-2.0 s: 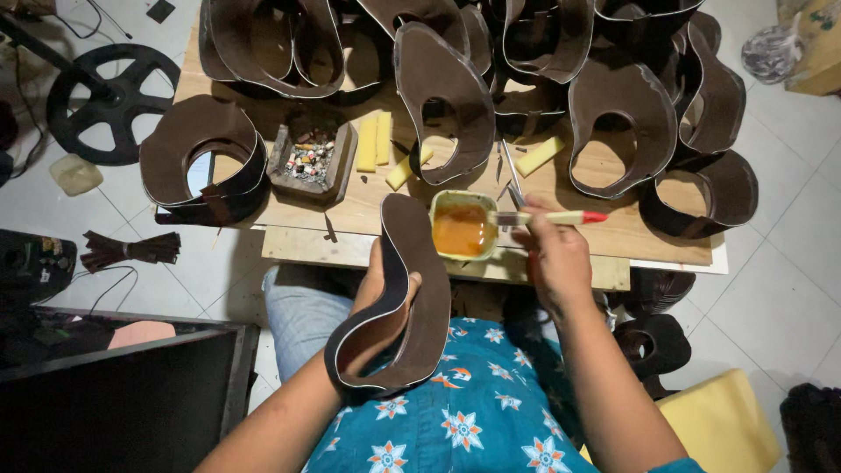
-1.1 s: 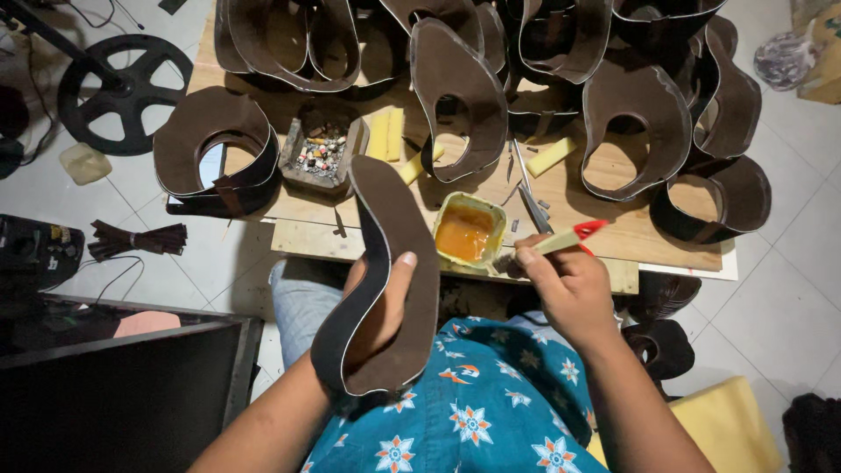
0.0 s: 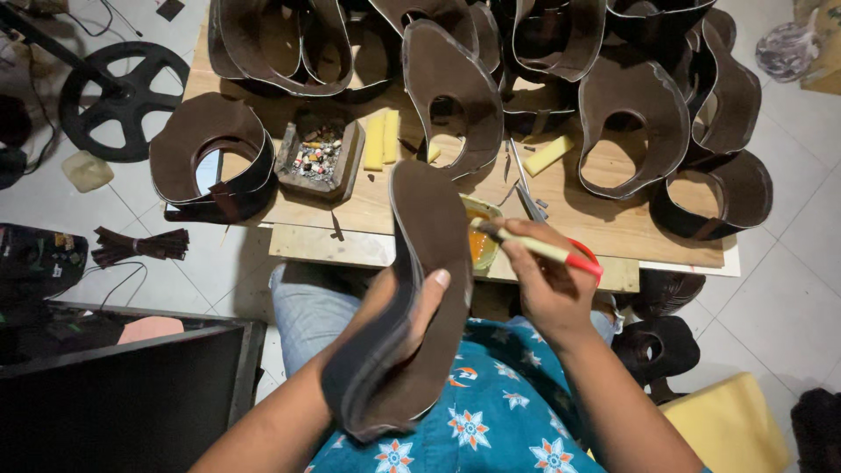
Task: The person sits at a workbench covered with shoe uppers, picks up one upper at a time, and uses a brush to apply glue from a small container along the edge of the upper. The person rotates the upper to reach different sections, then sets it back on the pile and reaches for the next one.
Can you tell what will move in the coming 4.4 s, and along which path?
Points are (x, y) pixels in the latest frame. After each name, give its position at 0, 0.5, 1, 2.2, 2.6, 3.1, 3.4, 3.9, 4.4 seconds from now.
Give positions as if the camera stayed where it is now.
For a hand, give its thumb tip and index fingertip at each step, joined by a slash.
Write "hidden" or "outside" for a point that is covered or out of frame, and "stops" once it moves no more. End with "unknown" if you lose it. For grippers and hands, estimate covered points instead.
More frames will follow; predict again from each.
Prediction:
black shoe upper with brown lining: (410, 302) (392, 294) (406, 301) (428, 306) (382, 301) (340, 282) (370, 280) (412, 292) (391, 324)
glue brush with red-tipped handle: (536, 246) (543, 269) (512, 274) (514, 293) (505, 280) (490, 235) (521, 257) (501, 277) (487, 287)
left hand: (446, 271)/(438, 273) (419, 274)/(422, 288) (426, 273)/(429, 288) (417, 279)/(426, 264) (413, 277)/(421, 262) (382, 266)/(382, 236) (404, 269)/(408, 246) (424, 275)/(428, 263) (414, 257)/(419, 240)
right hand: (511, 250)/(512, 230) (515, 271)/(520, 258) (487, 278)/(490, 263) (485, 297)/(487, 289) (479, 283)/(486, 266) (472, 244)/(480, 229) (502, 263)/(506, 258) (477, 284)/(482, 268) (469, 289)/(473, 281)

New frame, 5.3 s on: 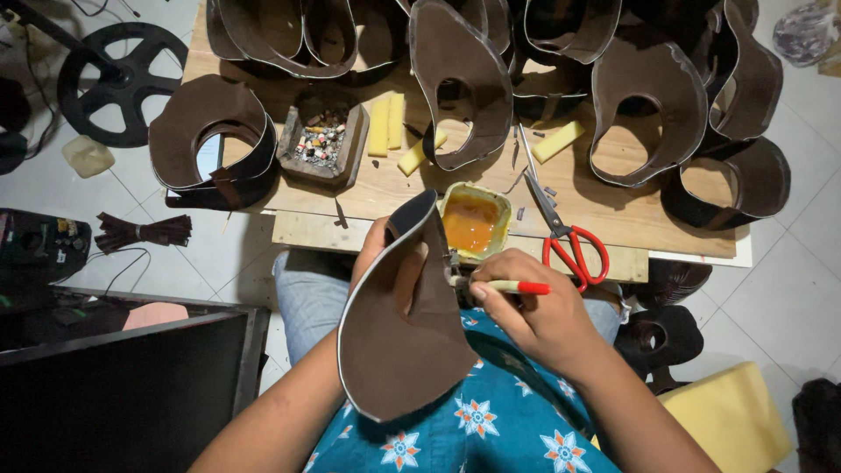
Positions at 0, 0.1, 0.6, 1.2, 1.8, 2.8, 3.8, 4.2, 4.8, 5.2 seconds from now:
black shoe upper with brown lining: (405, 315) (418, 322) (415, 320) (367, 326) (411, 309) (401, 315) (365, 329) (369, 324) (422, 315) (409, 316)
glue brush with red-tipped handle: (499, 285) (508, 280) (507, 270) (504, 229) (516, 261) (504, 255) (522, 241) (530, 261) (510, 278) (496, 286)
left hand: (424, 244)/(418, 219) (427, 247)/(419, 217) (434, 253)/(419, 221) (385, 259)/(378, 222) (435, 246)/(430, 220) (416, 248)/(405, 212) (400, 264)/(419, 256) (402, 251)/(393, 234) (434, 260)/(430, 229) (421, 257)/(412, 226)
right hand: (475, 293)/(479, 280) (479, 290)/(484, 272) (480, 273)/(486, 253) (489, 236)/(496, 222) (486, 267)/(492, 260) (495, 254)/(489, 252) (502, 243)/(504, 225) (516, 258)/(507, 256) (477, 274)/(483, 252) (472, 297)/(472, 286)

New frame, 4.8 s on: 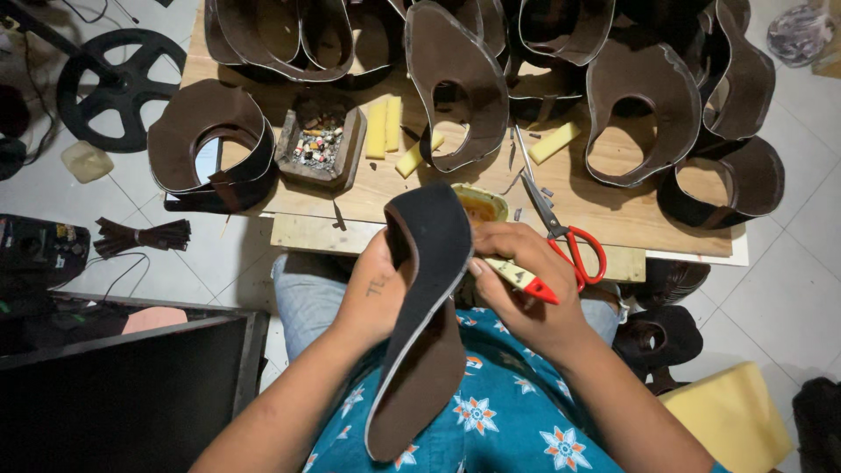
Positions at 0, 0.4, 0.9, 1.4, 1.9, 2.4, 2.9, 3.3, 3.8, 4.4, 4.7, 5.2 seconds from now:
black shoe upper with brown lining: (423, 313) (409, 314) (393, 316) (399, 303) (400, 294) (383, 283) (376, 260) (419, 269) (422, 273) (408, 276) (411, 274) (413, 287)
glue brush with red-tipped handle: (510, 273) (496, 282) (515, 272) (520, 268) (524, 260) (502, 227) (531, 234) (537, 244) (537, 239) (544, 261) (542, 259) (527, 234)
left hand: (434, 258)/(430, 227) (421, 255)/(411, 225) (418, 235)/(430, 238) (410, 240)/(414, 217) (428, 249)/(420, 236) (406, 252)/(417, 229) (396, 248)/(403, 224) (439, 262)/(452, 233) (440, 269)/(444, 251) (435, 269)/(452, 261) (440, 264)/(456, 254) (446, 283)/(463, 275)
right hand: (477, 270)/(482, 248) (472, 293)/(473, 283) (488, 277)/(488, 263) (490, 276)/(490, 266) (494, 265)/(495, 253) (487, 233)/(496, 221) (514, 235)/(517, 226) (513, 247)/(513, 235) (511, 241)/(514, 230) (520, 264)/(515, 258) (520, 265)/(519, 256) (503, 237)/(499, 221)

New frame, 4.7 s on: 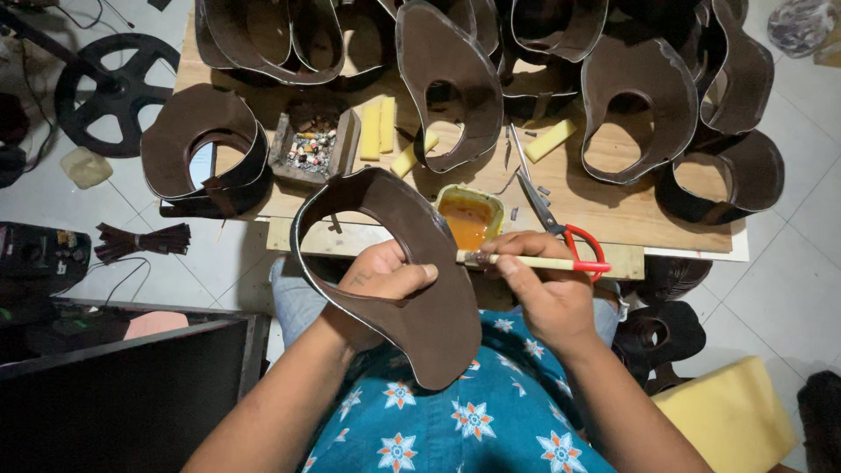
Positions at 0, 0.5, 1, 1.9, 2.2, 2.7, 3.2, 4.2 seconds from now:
black shoe upper with brown lining: (401, 279) (403, 292) (326, 308) (383, 298) (380, 304) (363, 330) (362, 330) (341, 326)
glue brush with red-tipped handle: (534, 261) (518, 236) (489, 228) (538, 257) (532, 253) (553, 249) (544, 257) (546, 255)
left hand: (430, 269)/(446, 258) (436, 288)/(454, 279) (379, 258)/(387, 274) (432, 289)/(451, 285) (435, 284)/(451, 283) (432, 296)/(447, 312) (423, 293)/(445, 305) (406, 262)/(417, 262)
right hand: (511, 268)/(510, 259) (494, 239)/(489, 223) (467, 234)/(474, 222) (510, 263)/(506, 256) (503, 260)/(503, 253) (529, 249)/(525, 243) (517, 260)/(517, 253) (519, 254)/(515, 250)

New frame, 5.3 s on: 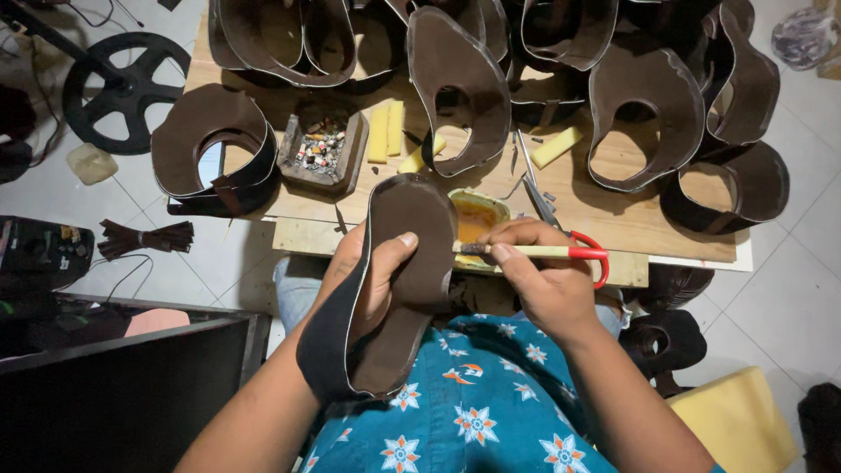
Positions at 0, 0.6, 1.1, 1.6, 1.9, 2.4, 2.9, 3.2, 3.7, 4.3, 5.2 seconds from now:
black shoe upper with brown lining: (388, 292) (393, 290) (412, 311) (412, 311) (405, 309) (409, 310) (419, 313) (408, 295) (403, 293) (386, 274) (418, 268)
glue brush with red-tipped handle: (531, 251) (541, 209) (534, 241) (523, 233) (521, 260) (528, 270) (550, 212) (536, 242) (521, 252) (548, 233) (537, 265)
left hand: (410, 238)/(430, 218) (408, 223)/(434, 221) (450, 281)/(458, 277) (452, 282)/(459, 269) (445, 276)/(451, 259) (447, 279)/(453, 265) (457, 309)/(464, 293) (448, 282)/(455, 283) (441, 274)/(446, 260) (399, 242)/(405, 248) (412, 227)/(428, 238)
right hand: (501, 249)/(497, 241) (524, 202)/(510, 190) (507, 243)/(508, 228) (495, 240)/(494, 220) (492, 265)/(490, 253) (497, 277)/(495, 262) (527, 215)/(523, 201) (506, 245)/(507, 236) (492, 255)/(491, 246) (549, 229)/(531, 224) (464, 402)/(494, 277)

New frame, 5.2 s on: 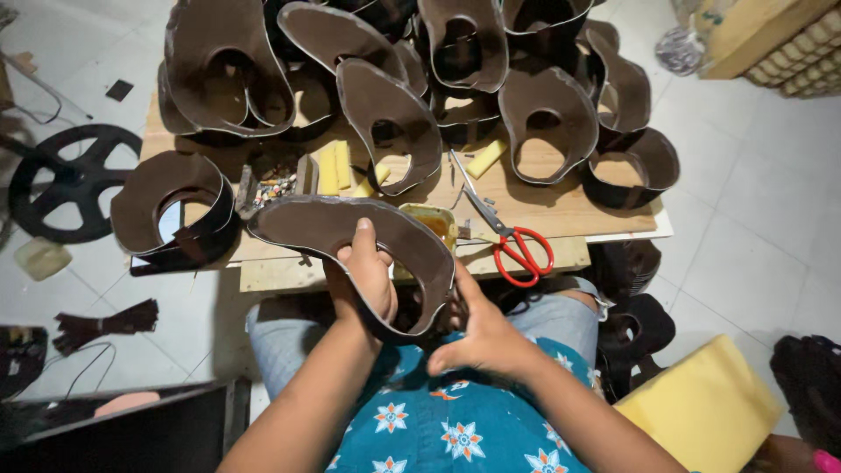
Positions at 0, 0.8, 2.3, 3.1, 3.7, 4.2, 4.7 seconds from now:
black shoe upper with brown lining: (374, 256) (518, 170) (599, 116) stops
glue brush with red-tipped handle: (480, 240) (480, 240) (480, 240) (485, 220) (427, 218) (430, 205) (473, 220)
black shoe upper with brown lining: (173, 204) (173, 204) (180, 196) (144, 163) (279, 273) (314, 387) (313, 370)
left hand: (364, 221)/(380, 229) (355, 249)/(349, 239) (133, 196)/(110, 215) (83, 173)/(65, 176) (218, 293)/(212, 265) (300, 365)/(302, 320) (310, 343)/(316, 344)
right hand: (434, 365)/(444, 252) (553, 248)/(510, 223) (502, 244)/(485, 257) (508, 213)/(478, 224) (432, 232)/(435, 220) (442, 223)/(443, 209) (480, 228)/(475, 227)

